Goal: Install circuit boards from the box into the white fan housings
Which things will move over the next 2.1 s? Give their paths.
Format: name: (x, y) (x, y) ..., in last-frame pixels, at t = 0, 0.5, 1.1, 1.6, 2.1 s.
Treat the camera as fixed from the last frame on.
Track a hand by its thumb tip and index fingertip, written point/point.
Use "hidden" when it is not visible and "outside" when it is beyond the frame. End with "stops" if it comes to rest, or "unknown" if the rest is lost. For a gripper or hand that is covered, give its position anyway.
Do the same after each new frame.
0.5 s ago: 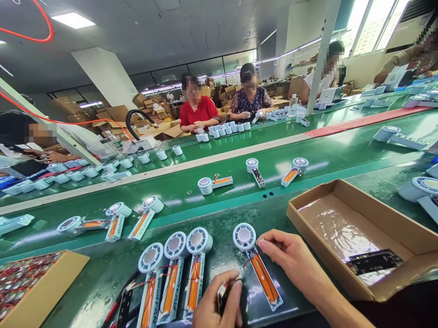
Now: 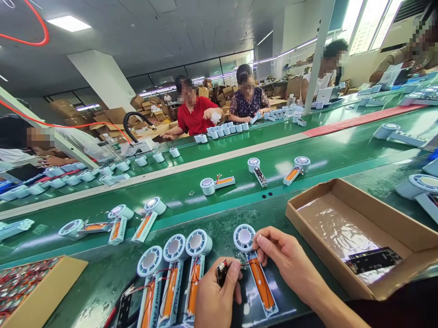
small black circuit board: (222, 273) (216, 276) (226, 271) (233, 268) (236, 266)
left hand: (240, 260)/(241, 277) (235, 261)/(238, 275) (237, 262)/(240, 267) (240, 265)/(243, 263) (237, 267)/(239, 257)
right hand: (257, 240)/(254, 250) (248, 266)/(242, 274) (248, 266)/(241, 273) stops

